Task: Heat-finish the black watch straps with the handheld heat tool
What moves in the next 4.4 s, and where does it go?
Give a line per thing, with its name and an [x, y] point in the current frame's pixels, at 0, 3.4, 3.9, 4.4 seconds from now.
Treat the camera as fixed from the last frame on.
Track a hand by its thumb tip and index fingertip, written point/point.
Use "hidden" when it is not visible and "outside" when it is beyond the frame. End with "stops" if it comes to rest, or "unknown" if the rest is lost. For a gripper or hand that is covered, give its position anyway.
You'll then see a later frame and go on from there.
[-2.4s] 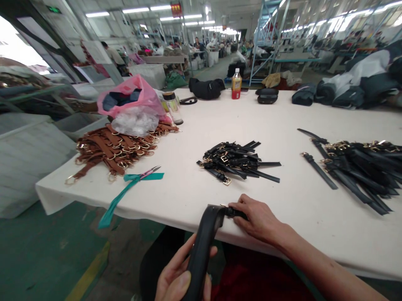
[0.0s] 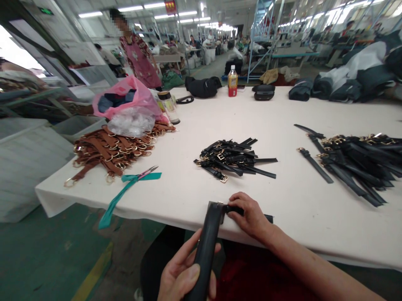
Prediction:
left hand: [199, 261]/[203, 231] [199, 249]/[201, 223] unknown

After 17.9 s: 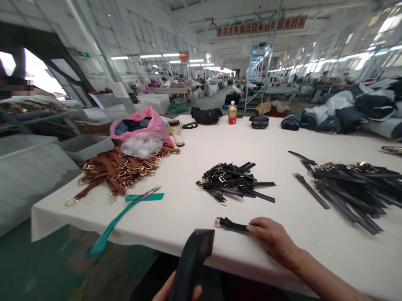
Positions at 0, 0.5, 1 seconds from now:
right hand: [257, 231]/[246, 229] [239, 236]/[234, 225] [238, 232]/[237, 229]

